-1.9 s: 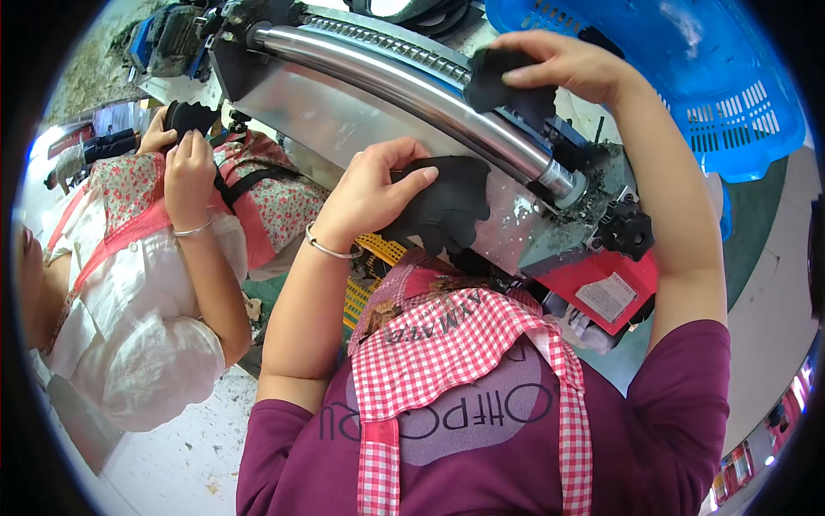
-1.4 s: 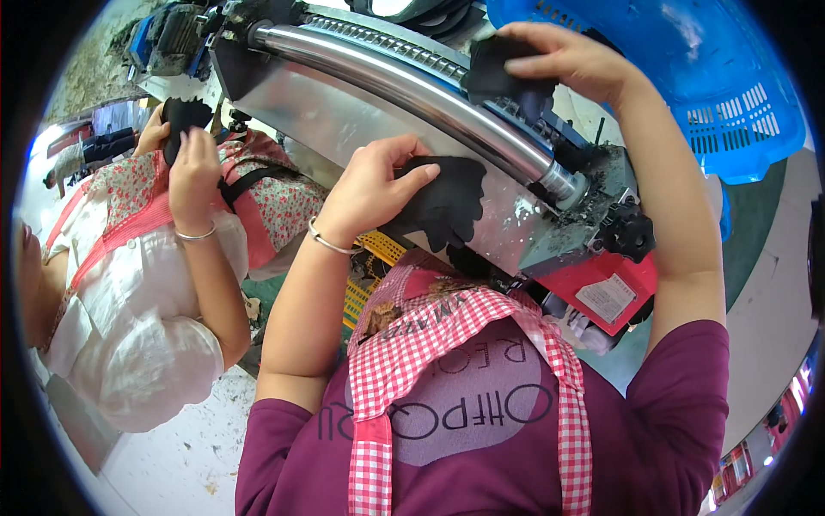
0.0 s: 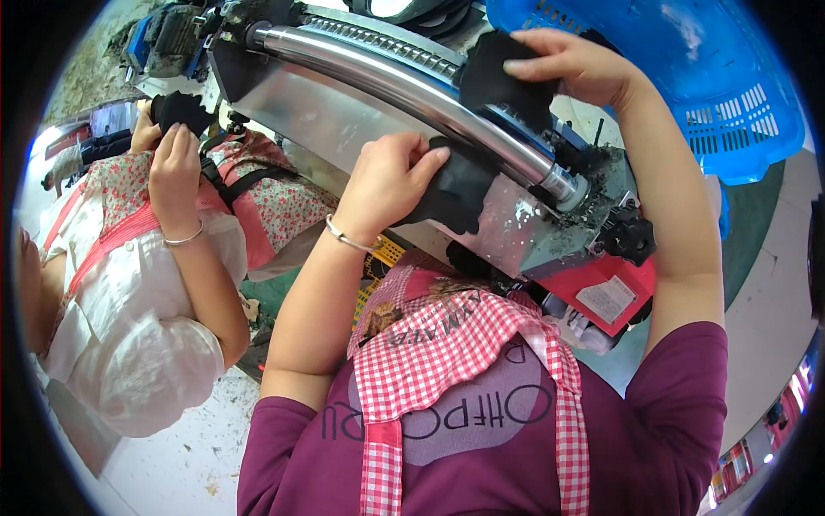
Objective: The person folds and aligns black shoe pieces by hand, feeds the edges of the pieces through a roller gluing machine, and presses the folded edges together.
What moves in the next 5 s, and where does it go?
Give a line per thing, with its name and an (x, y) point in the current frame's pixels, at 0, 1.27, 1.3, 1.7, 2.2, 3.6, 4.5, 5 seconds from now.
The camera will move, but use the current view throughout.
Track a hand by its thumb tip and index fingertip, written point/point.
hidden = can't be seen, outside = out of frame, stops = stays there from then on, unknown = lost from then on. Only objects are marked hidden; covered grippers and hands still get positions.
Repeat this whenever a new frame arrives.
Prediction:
stack of black shoe pieces: (505, 80) (513, 91) (509, 86) (516, 103) (606, 32) (595, 42) (606, 75) (606, 75)
left hand: (443, 161)/(424, 160) (442, 176)/(435, 170) (444, 175)/(437, 171) (431, 169)/(421, 164) (384, 213)/(383, 205) (379, 227)/(378, 221) (385, 380)/(416, 263) (351, 265)/(345, 236)
right hand: (509, 77)/(482, 61) (510, 89)/(486, 64) (515, 76)/(489, 56) (510, 96)/(484, 68) (609, 21)/(597, 16) (597, 32)/(599, 31) (355, 466)/(292, 305) (399, 316)/(400, 302)

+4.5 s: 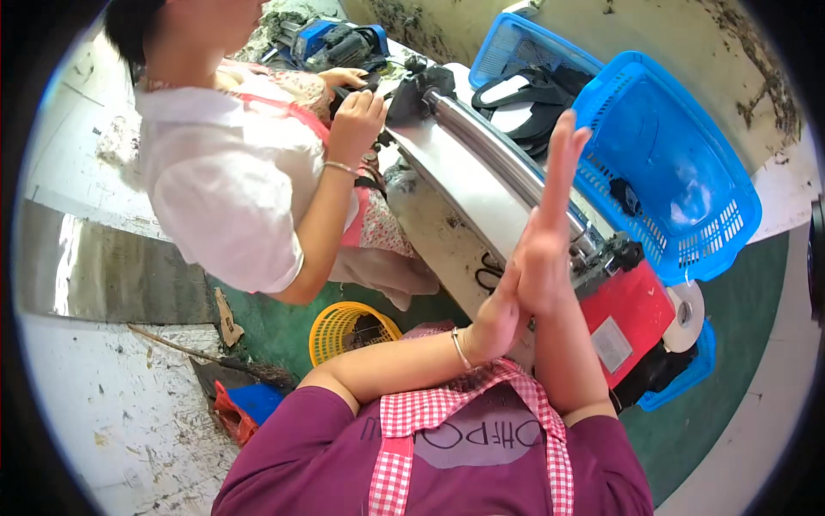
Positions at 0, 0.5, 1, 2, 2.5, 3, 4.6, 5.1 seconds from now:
stack of black shoe pieces: hidden (503, 311) (511, 312) (504, 316) (512, 312) hidden (493, 204) (520, 209)
left hand: (501, 264)/(526, 217) (418, 276)/(420, 254) (501, 313)/(503, 293) (504, 308)/(504, 296) (514, 291)/(521, 282) (478, 168)/(509, 170) (472, 158)/(491, 181) (469, 160)/(521, 172)
right hand: (515, 247)/(547, 136) (428, 345)/(431, 336) (509, 325)/(519, 328) (525, 304)/(531, 297) (526, 281)/(538, 273) (439, 241)/(472, 174) (503, 180)/(514, 182) (511, 176)/(515, 181)

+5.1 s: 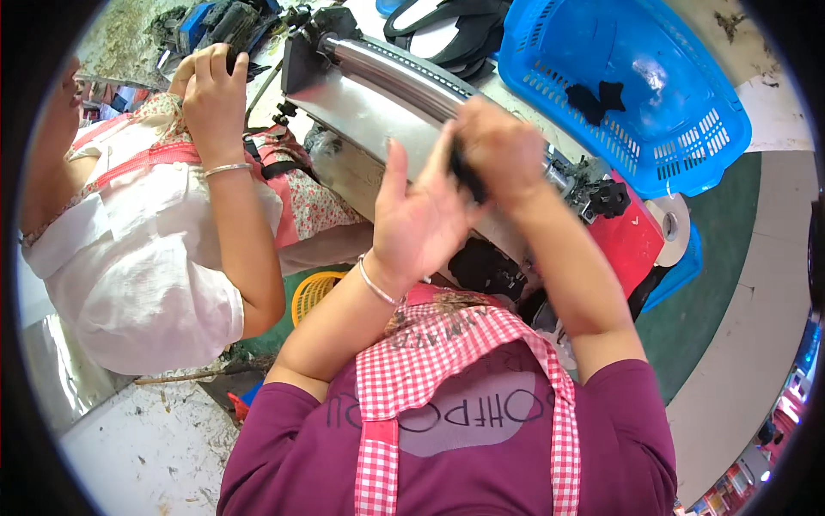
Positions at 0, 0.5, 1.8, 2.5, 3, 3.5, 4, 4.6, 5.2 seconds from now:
stack of black shoe pieces: (467, 170) (476, 173) (458, 203) (460, 198) stops
stack of black shoe pieces: hidden hidden (537, 91) (528, 91) (522, 88) (528, 90) (526, 104) (522, 113) (527, 105)
left hand: (384, 129)/(460, 118) (461, 144)/(468, 126) (457, 178)/(444, 182) (455, 174)/(444, 174) (456, 169)/(444, 169) (451, 173)/(439, 172) (457, 168)/(445, 169) (458, 161)/(446, 157) (459, 176)/(451, 168)
right hand: (447, 126)/(455, 130) (488, 140)/(500, 132) (523, 94)/(517, 94) (515, 97)/(497, 94) (509, 103)/(489, 93) (512, 104)/(493, 100) (513, 111)/(493, 104) (507, 127)/(491, 113) (511, 110)/(493, 96)

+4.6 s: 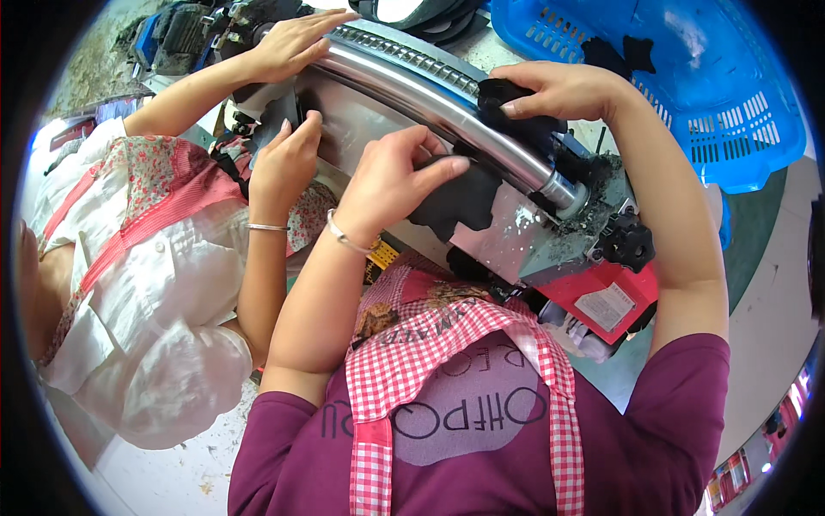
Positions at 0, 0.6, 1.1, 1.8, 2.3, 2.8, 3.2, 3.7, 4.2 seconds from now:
stack of black shoe pieces: (456, 196) (447, 209) (450, 209) (441, 220) (439, 217) (438, 217) (439, 222) (451, 211) (450, 205)
stack of black shoe pieces: (516, 110) (516, 101) (518, 109) (523, 105) (548, 82) (625, 43) (605, 56) (613, 54) (613, 54)
stack of black shoe pieces: hidden hidden hidden hidden hidden hidden hidden (486, 107) (505, 111)
left hand: (443, 164)/(429, 159) (441, 190)/(432, 177) (443, 186)/(439, 171) (431, 190)/(426, 186) (429, 191)/(421, 188) (423, 192)/(416, 191) (423, 197)/(414, 193) (441, 181)/(428, 174) (442, 176)/(429, 167)
right hand: (502, 117)/(485, 93) (506, 96)/(484, 73) (503, 111)/(481, 76) (506, 101)/(486, 76) (535, 73)/(523, 60) (628, 25)/(616, 13) (604, 59)/(614, 36) (494, 113)/(484, 96) (491, 112)/(484, 89)

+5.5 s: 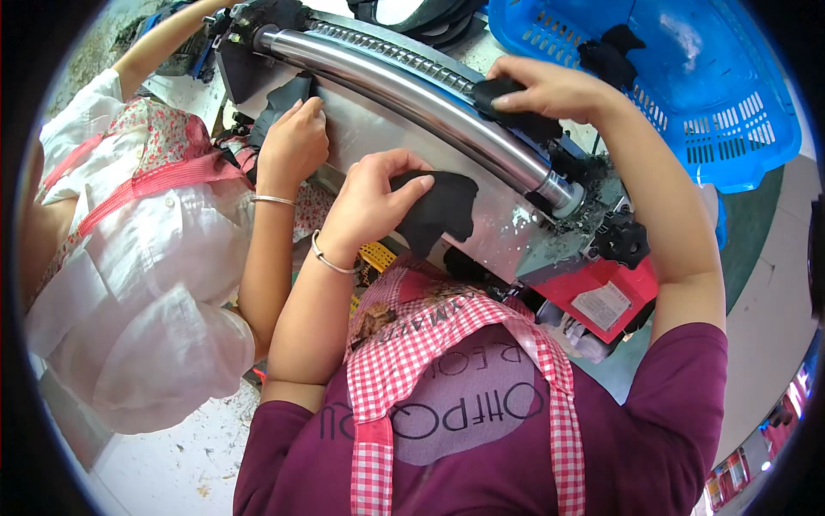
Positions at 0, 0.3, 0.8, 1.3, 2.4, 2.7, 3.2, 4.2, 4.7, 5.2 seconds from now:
stack of black shoe pieces: (516, 108) (513, 120) (518, 109) (517, 110) (614, 64) stops
left hand: (433, 178)/(422, 173) (448, 166)/(429, 165) (442, 182)/(439, 176) (434, 180)/(424, 181) (426, 232)/(422, 221) (420, 260)/(415, 248) (416, 263)/(415, 255) (457, 261)/(455, 248) (472, 253)/(457, 230) (478, 259)/(467, 239)
right hand: (496, 103)/(486, 89) (497, 112)/(484, 96) (500, 113)/(487, 89) (508, 108)/(504, 94) (643, 41)/(647, 32) (589, 58)/(600, 45) (650, 293)/(649, 272) (581, 287)/(574, 284) (532, 274)/(526, 268) (484, 261)/(497, 256)

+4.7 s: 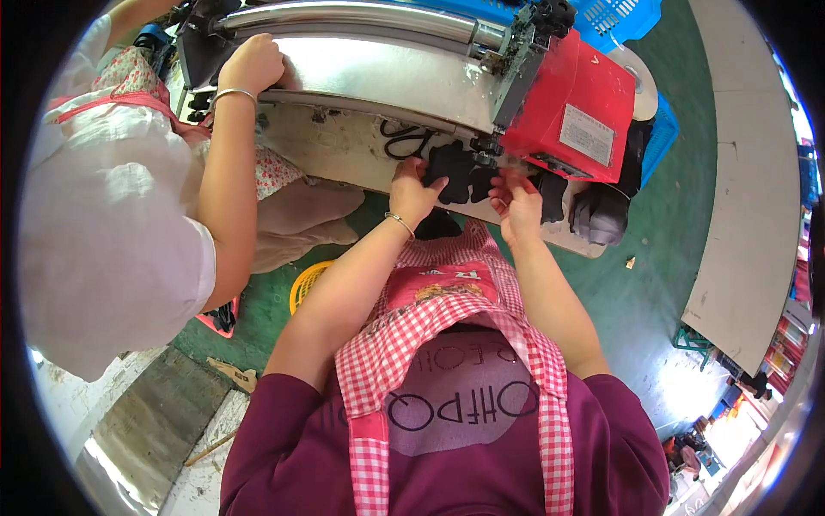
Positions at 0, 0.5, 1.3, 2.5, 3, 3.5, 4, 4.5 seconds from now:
stack of black shoe pieces: (450, 172) (455, 167) (426, 237) (330, 157) (366, 108) (380, 118) (411, 171) (417, 149)
left hand: (445, 181)/(422, 165) (452, 183)/(435, 170) (424, 240)/(426, 211) (315, 53)/(329, 71) (297, 69)/(340, 85) (308, 74)/(378, 35) (425, 161)/(386, 89) (406, 154)/(419, 133)
right hand: (509, 171)/(501, 172) (459, 185)/(469, 179) (420, 190)/(426, 183) (321, 74)/(323, 3) (355, 61)/(370, 66) (352, 57)/(370, 60) (395, 116)/(407, 122) (478, 169)/(467, 178)

